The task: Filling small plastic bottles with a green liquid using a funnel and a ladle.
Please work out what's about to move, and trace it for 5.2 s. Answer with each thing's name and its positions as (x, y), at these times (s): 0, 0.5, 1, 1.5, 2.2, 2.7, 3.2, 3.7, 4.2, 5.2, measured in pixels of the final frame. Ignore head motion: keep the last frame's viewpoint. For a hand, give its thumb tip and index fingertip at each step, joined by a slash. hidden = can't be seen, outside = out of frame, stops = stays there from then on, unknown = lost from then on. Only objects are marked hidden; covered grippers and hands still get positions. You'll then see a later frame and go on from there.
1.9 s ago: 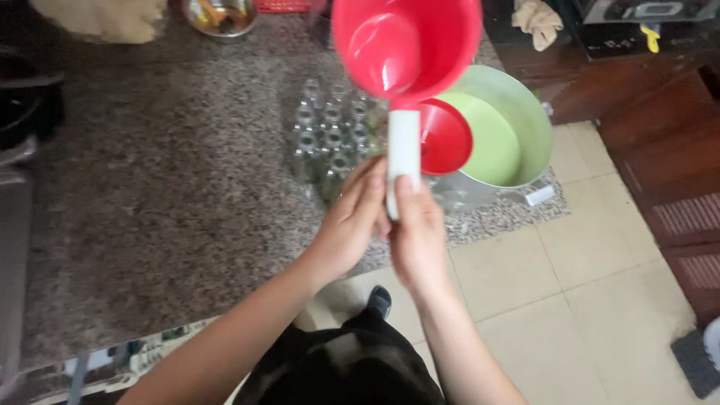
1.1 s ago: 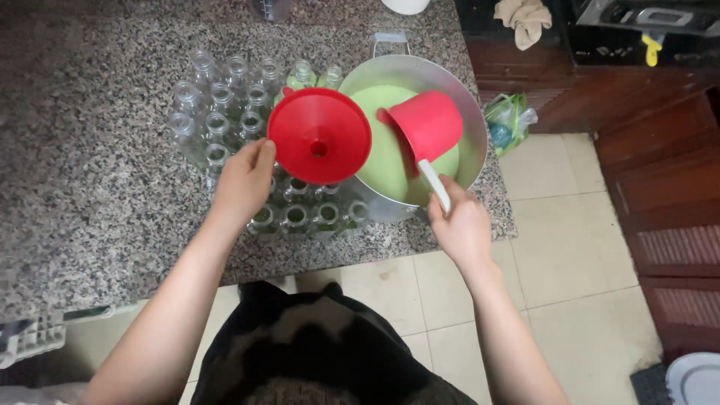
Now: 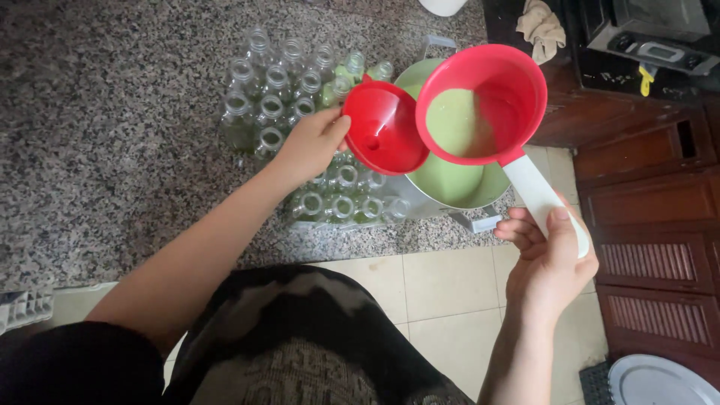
left hand: (343, 123)/(354, 117) (346, 122)/(360, 128) (348, 121)/(360, 120) (349, 122)/(359, 133) (350, 121)/(363, 122) (350, 121)/(362, 134) stops
right hand: (562, 214)/(551, 191) (557, 226)/(561, 198) (557, 227)/(561, 203) (554, 229)/(561, 204) (549, 226)/(556, 201) (548, 225)/(558, 198) (544, 222)/(552, 198) (542, 223)/(551, 199) (537, 224)/(547, 199) (530, 227)/(542, 202)

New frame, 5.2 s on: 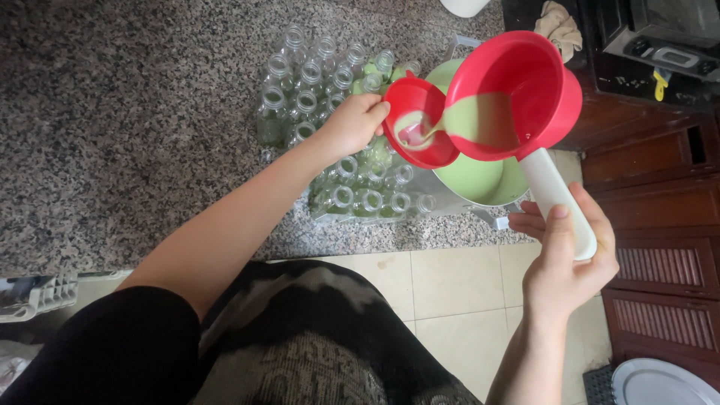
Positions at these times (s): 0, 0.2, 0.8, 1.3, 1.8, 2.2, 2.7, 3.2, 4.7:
red ladle with white handle: (515, 106) (515, 105) (511, 104) (509, 105) (510, 102) (506, 101) (501, 102) (499, 99) (482, 149)
right hand: (564, 211)/(576, 188) (560, 211)/(574, 187) (549, 214)/(565, 190) (543, 215)/(561, 191) (538, 214)/(559, 191) (533, 215)/(552, 191) (525, 215)/(546, 191) (516, 219)/(539, 192) (511, 189)/(517, 179)

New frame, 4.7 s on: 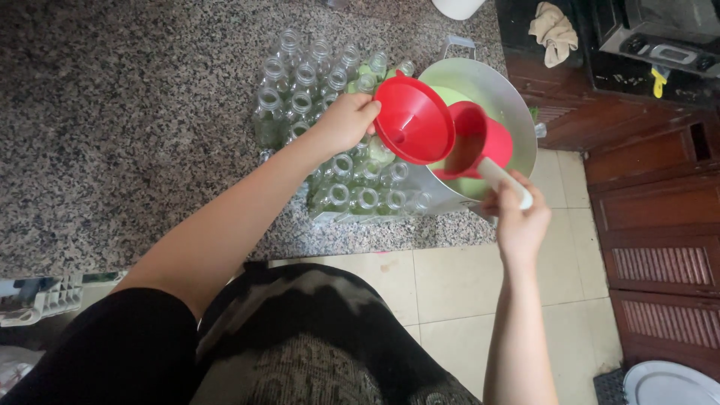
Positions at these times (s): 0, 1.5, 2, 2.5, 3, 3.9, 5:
red plastic funnel: (413, 119) (411, 118) (412, 119) (412, 118) (411, 120) (411, 120) (410, 104)
red ladle with white handle: (476, 144) (497, 109) (497, 109) (498, 108) (497, 108) (497, 107) (541, 127)
left hand: (378, 107)/(382, 113) (377, 102)/(383, 116) (377, 99)/(385, 110) (378, 100)/(384, 117) (378, 101)/(383, 119) (376, 103)/(382, 118) (362, 101)/(370, 112)
right hand: (507, 182)/(513, 173) (560, 192)/(567, 172) (554, 195)/(565, 174) (553, 195)/(564, 175) (549, 197)/(561, 175) (551, 197)/(562, 175) (603, 214)/(590, 194)

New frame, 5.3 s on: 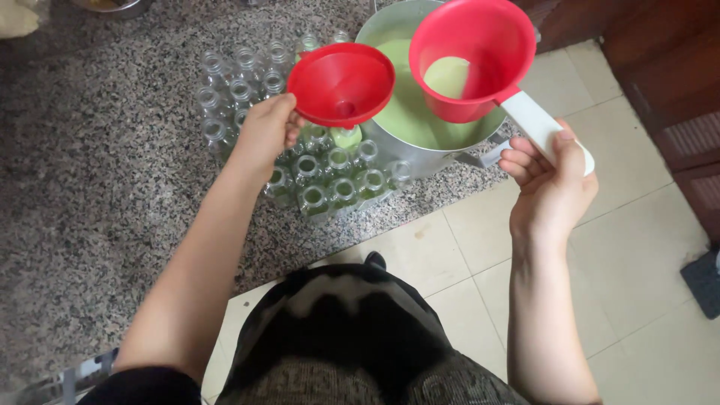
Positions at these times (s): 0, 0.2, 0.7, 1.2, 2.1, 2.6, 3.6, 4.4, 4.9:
red plastic funnel: (341, 85) (332, 82) (311, 77) (314, 106) (326, 122) (326, 121) (318, 112) (326, 111) (340, 111)
red ladle with white handle: (477, 65) (478, 70) (476, 65) (467, 50) (413, 63) (403, 59) (426, 31) (440, 93) (477, 55)
left hand: (288, 100)/(301, 113) (282, 102)/(294, 112) (256, 104)/(272, 117) (262, 126)/(281, 129) (277, 131)/(289, 122) (278, 130)/(288, 122) (271, 125)/(276, 122) (285, 141)/(279, 125) (300, 142)/(297, 123)
right hand: (569, 141)/(551, 120) (569, 145)/(549, 122) (571, 139)/(551, 116) (573, 128)/(554, 102) (472, 159)/(479, 125) (458, 171)/(469, 133) (511, 135)/(517, 111) (493, 118)/(492, 105) (581, 109)/(570, 85)

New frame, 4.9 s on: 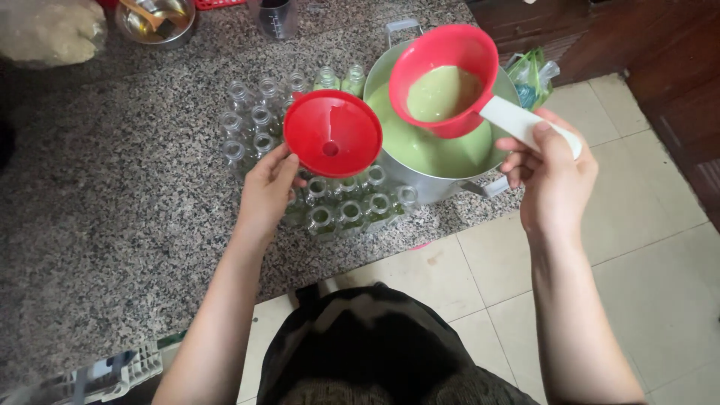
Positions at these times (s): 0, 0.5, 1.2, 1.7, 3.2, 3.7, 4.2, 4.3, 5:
red ladle with white handle: (450, 84) (430, 78) (427, 81) (428, 80) (424, 80) stops
right hand: (546, 133)/(539, 111) (520, 133)/(516, 104) (513, 136)/(512, 106) (511, 136)/(513, 104) (503, 139)/(507, 105) (501, 140)/(504, 107) stops

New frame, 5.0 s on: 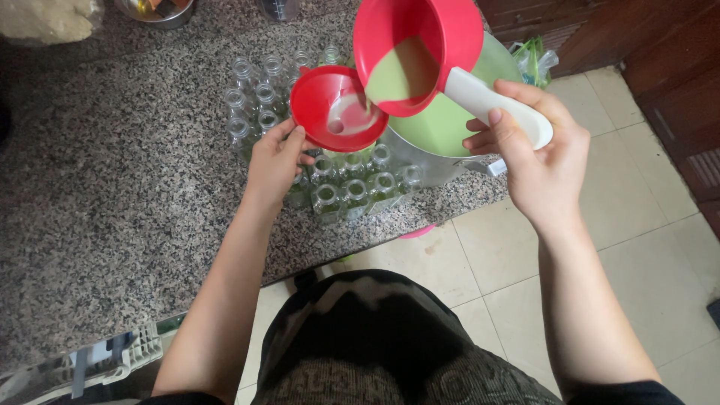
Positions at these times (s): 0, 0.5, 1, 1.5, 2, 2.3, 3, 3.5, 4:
red plastic funnel: (339, 109) (338, 109) (337, 108) (337, 109) (337, 108) (337, 109) (337, 109) (331, 110) (318, 101)
red ladle with white handle: (422, 56) (421, 57) (420, 57) (418, 58) (417, 57) (416, 58) (415, 58) (469, 60) (476, 69)
left hand: (299, 132)/(299, 120) (298, 132)/(299, 120) (296, 130)/(299, 118) (296, 131)/(301, 119) (296, 132)/(300, 118) (297, 132)/(300, 119) (298, 132)/(299, 118) (298, 137)/(307, 133) (282, 133)/(296, 134)
right hand: (495, 118)/(499, 85) (494, 120)/(498, 87) (493, 119)/(497, 86) (488, 122)/(492, 89) (489, 121)/(493, 88) (489, 121)/(491, 90) (491, 120)/(494, 86) (580, 114)/(567, 95) (581, 121)/(569, 102)

